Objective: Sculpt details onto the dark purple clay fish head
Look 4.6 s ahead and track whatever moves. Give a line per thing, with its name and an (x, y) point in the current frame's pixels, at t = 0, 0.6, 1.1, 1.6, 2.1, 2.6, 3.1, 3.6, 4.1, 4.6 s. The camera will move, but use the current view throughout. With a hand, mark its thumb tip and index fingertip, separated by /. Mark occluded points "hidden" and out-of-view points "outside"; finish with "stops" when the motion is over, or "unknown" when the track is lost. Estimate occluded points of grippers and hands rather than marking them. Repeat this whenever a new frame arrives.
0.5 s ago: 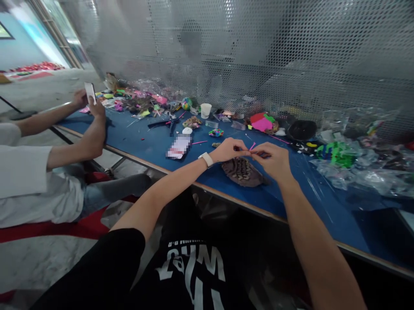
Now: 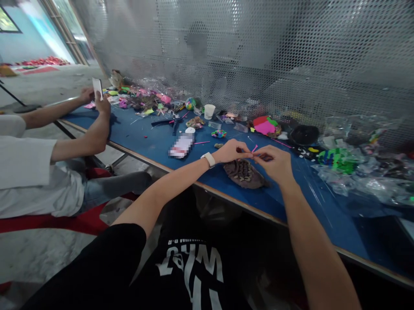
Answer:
left hand: (258, 157)/(249, 157) (258, 152)/(249, 157) (259, 154)/(249, 157) (258, 156)/(251, 156) (255, 150)/(250, 153) (253, 150)/(250, 154) (251, 151)/(249, 155) stops
right hand: (251, 154)/(251, 156) (251, 153)/(251, 152) (252, 152)/(252, 154) (251, 153)/(252, 154) (254, 152)/(254, 152) (253, 152)/(251, 151) (257, 151)/(255, 150) (258, 161)/(257, 160) (254, 164)/(253, 162) (253, 163)/(252, 163)

